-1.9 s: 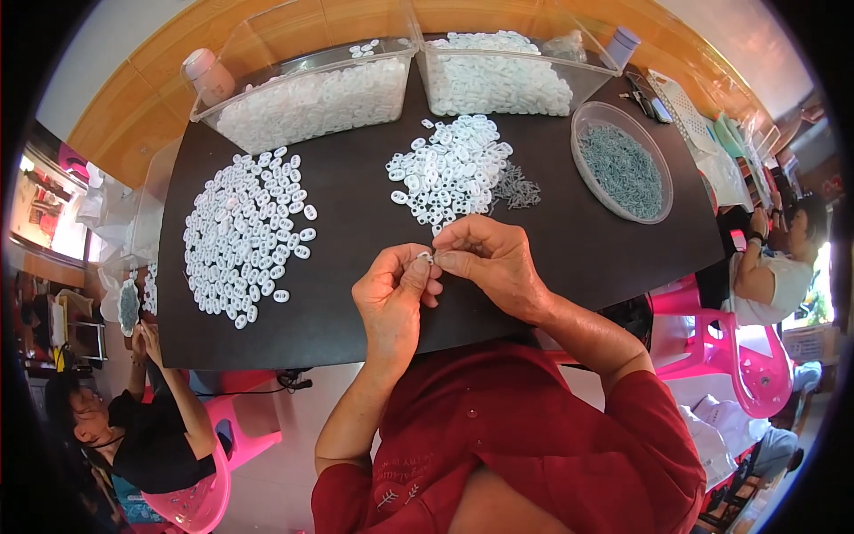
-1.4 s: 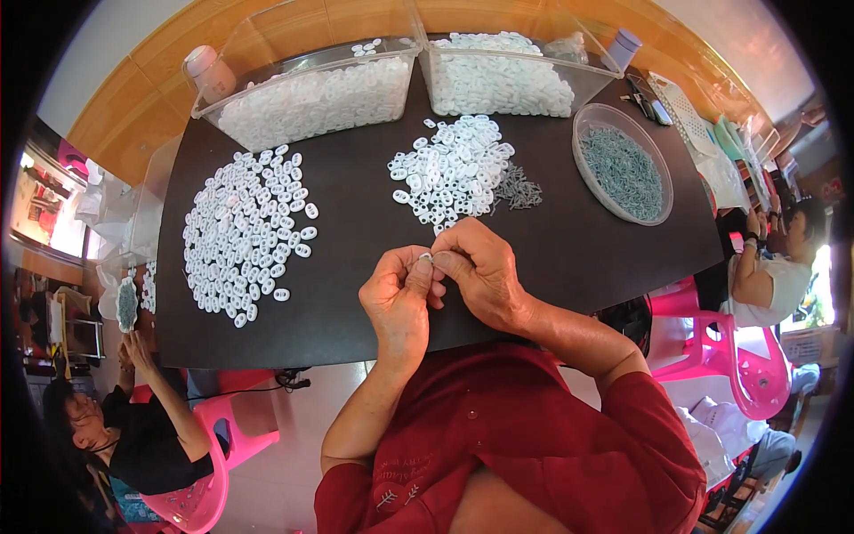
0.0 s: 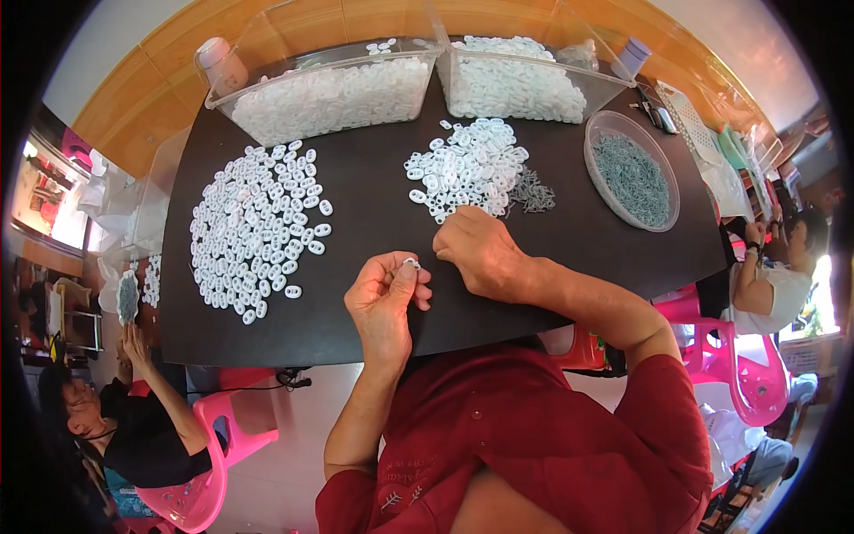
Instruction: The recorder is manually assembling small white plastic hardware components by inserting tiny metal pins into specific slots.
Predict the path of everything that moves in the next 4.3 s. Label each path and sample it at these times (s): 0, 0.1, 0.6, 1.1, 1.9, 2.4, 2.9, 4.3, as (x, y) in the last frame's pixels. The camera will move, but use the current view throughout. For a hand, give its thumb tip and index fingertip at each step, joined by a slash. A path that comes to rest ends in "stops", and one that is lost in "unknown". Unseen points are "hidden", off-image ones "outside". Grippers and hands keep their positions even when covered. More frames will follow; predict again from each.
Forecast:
white plastic two-hole insert: (411, 263) (414, 264) (428, 264) (429, 268) (426, 265) (416, 266) (391, 261) (423, 257)
tiny grey metal pin: (438, 254) (437, 256) (436, 265) (435, 268) (431, 265) (416, 261) (400, 256) (431, 252)
left hand: (409, 261)/(414, 258) (412, 261)/(417, 259) (426, 264)/(430, 259) (428, 268)/(432, 265) (425, 265)/(429, 261) (416, 265)/(421, 264) (387, 259)/(392, 254) (418, 255)/(422, 249)
right hand: (448, 252)/(446, 251) (445, 255)/(444, 251) (445, 262)/(441, 246) (442, 265)/(442, 252) (440, 262)/(439, 257) (431, 261)/(431, 259) (419, 204)/(425, 199) (455, 248)/(448, 250)

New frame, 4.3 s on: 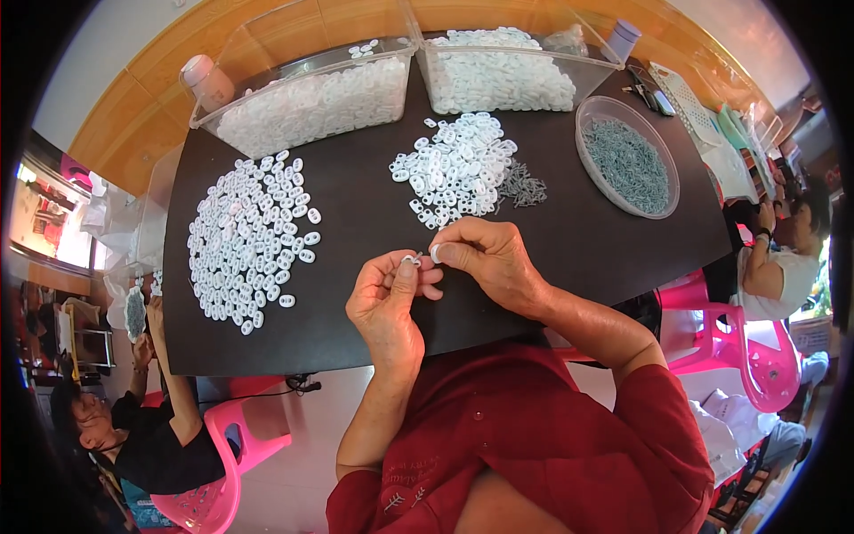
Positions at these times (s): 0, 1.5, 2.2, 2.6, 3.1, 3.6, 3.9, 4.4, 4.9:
white plastic two-hole insert: (411, 260) (425, 265) (424, 262) (430, 264) (435, 264) (431, 271) (431, 274) stops
white oval plastic shell: (435, 254) (430, 255) (427, 254) (426, 256) (433, 255) (429, 261) (427, 265) (425, 266) (423, 273)
left hand: (405, 258)/(410, 252) (424, 267)/(421, 250) (419, 260)/(416, 240) (418, 262)/(417, 245) (423, 263)/(422, 246) (418, 270)/(417, 250) (417, 273)/(414, 254) (411, 275)/(411, 255) (412, 282)/(413, 263)
right hand: (444, 249)/(437, 252) (445, 253)/(430, 245) (442, 273)/(426, 246) (441, 272)/(429, 243) (443, 272)/(436, 244) (442, 278)/(434, 249) stops

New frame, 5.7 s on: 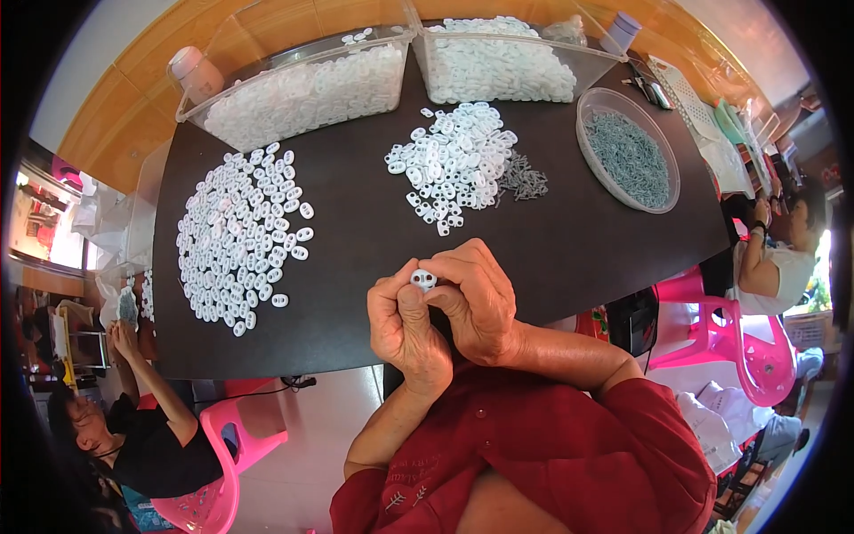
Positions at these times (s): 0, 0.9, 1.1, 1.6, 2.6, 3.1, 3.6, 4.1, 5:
white plastic two-hole insert: (426, 284) (428, 284) (487, 164) hidden hidden hidden hidden hidden hidden
white oval plastic shell: (423, 278) (427, 281) (488, 161) hidden hidden hidden hidden hidden hidden
white plastic two-hole insert: hidden hidden hidden hidden hidden hidden (453, 267) (457, 290) (452, 278)
left hand: (408, 291)/(412, 269) (414, 297)/(410, 263) (418, 281)/(402, 251) (383, 152)/(391, 132) (416, 170)/(420, 142) (421, 235)/(422, 224) (447, 252)/(452, 247) (458, 291)/(457, 286) (454, 279)/(455, 273)
right hand: (427, 286)/(433, 263) (437, 277)/(436, 263) (496, 170)/(497, 159) (512, 78)/(510, 69) (482, 209)/(479, 198) (467, 243)/(466, 238) (468, 257)/(471, 258) (519, 206)/(516, 199) (500, 226)/(502, 222)

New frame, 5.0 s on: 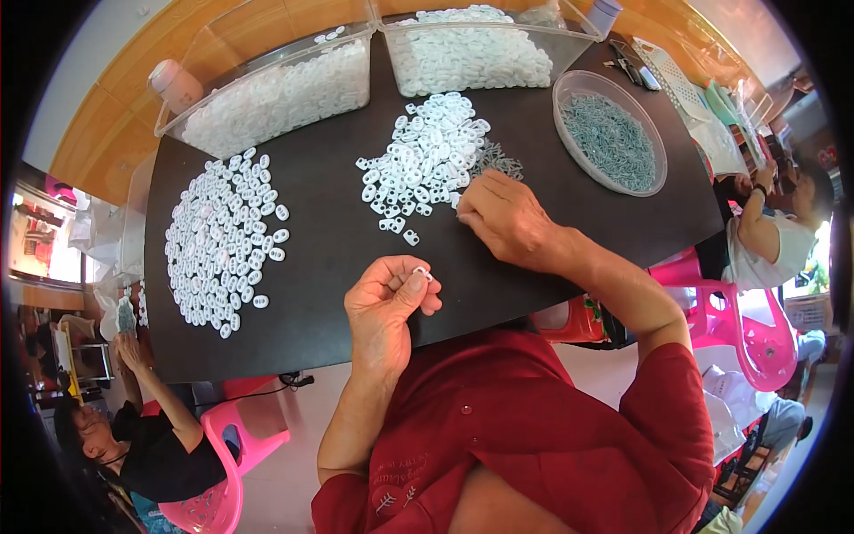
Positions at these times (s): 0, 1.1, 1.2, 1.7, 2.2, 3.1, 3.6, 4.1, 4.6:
white plastic two-hole insert: (422, 272) (417, 275) (417, 275) (412, 275) (404, 272) (397, 267) stops
tiny grey metal pin: hidden (423, 273) (423, 271) (417, 271) (410, 271) (406, 261) stops
left hand: (423, 272)/(426, 267) (423, 278)/(424, 274) (420, 275)/(422, 277) (410, 276)/(415, 269) (405, 273)/(409, 266) (394, 267)/(398, 257) stops
right hand: (472, 217)/(472, 212) (431, 274)/(427, 257) (429, 271)/(427, 256) (423, 268)/(420, 256) (421, 267)/(421, 265) (455, 187)/(453, 180) (425, 201)/(429, 193) (420, 235)/(412, 228) (408, 243)/(400, 241)

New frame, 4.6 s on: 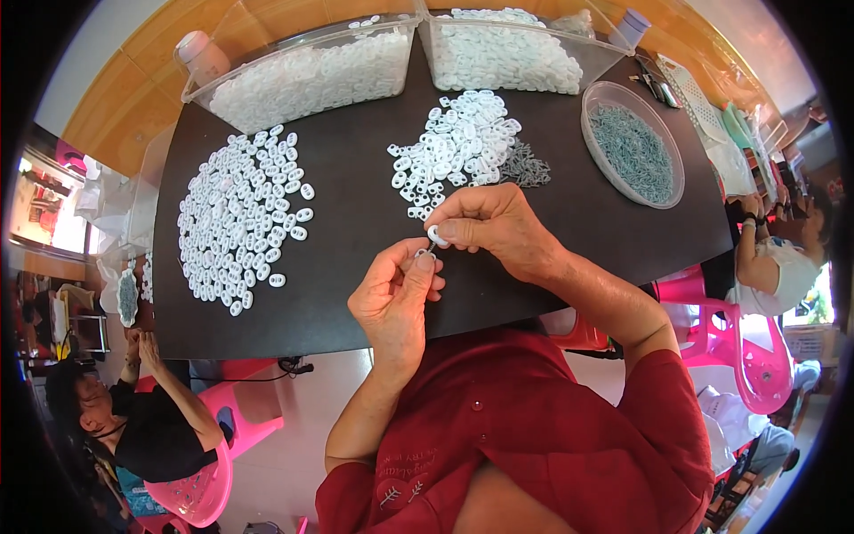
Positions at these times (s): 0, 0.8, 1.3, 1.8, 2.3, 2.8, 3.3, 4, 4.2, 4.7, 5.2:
white plastic two-hole insert: (424, 254) (420, 254) (418, 254) (417, 252) (424, 257) (423, 259) (435, 252) (427, 258) (423, 261) (420, 264) (417, 271)
white oval plastic shell: (438, 236) (428, 239) (426, 240) (427, 236) (426, 247) (422, 248) (431, 243) (425, 249) (419, 251) (415, 255) (413, 264)
left hand: (425, 255)/(424, 241) (426, 257)/(418, 236) (423, 257)/(414, 233) (422, 253)/(413, 231) (426, 259)/(416, 235) (417, 256)/(411, 231) (418, 248)/(417, 231) (417, 260)/(412, 234) (408, 262)/(405, 241) (401, 265)/(398, 241) (397, 275)/(400, 252)
right hand: (441, 231)/(432, 229) (439, 236)/(432, 231) (435, 235)/(428, 230) (437, 231)/(429, 228) (438, 241)/(431, 240) (438, 265)/(424, 246) (444, 260)/(435, 233) (435, 268)/(434, 239) (429, 267)/(425, 238) (427, 270)/(425, 243) (421, 274)/(422, 246)

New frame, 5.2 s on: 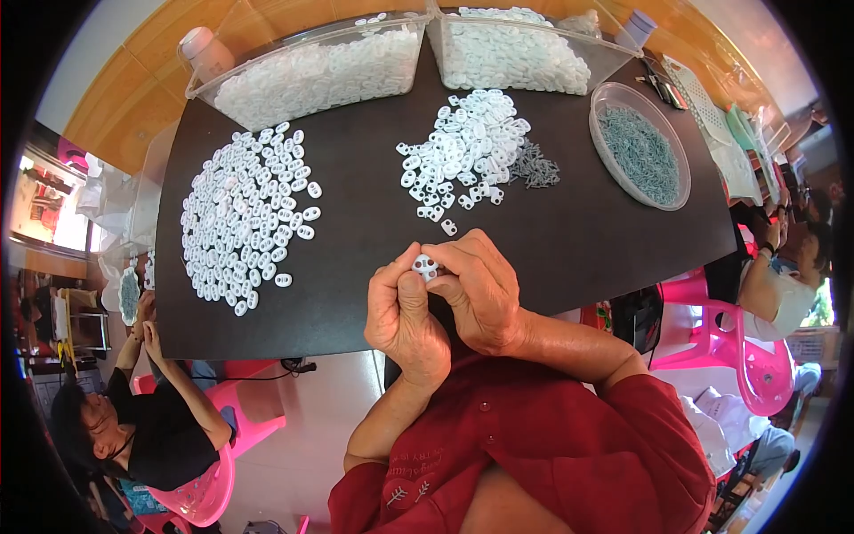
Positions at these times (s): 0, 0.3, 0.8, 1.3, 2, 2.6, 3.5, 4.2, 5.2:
left hand: (408, 276)/(411, 252) (409, 284)/(412, 258) (411, 289)/(410, 257) (406, 296)/(406, 264) (407, 290)/(405, 260) (420, 287)/(411, 258) (417, 281)/(411, 254) (413, 288)/(403, 260) (406, 292)/(401, 267)
right hand: (432, 275)/(434, 247) (428, 283)/(434, 252) (429, 282)/(432, 254) (424, 293)/(427, 257) (424, 295)/(427, 260) (442, 277)/(435, 259) (441, 284)/(431, 258) (434, 280)/(428, 255) (423, 290)/(421, 259)

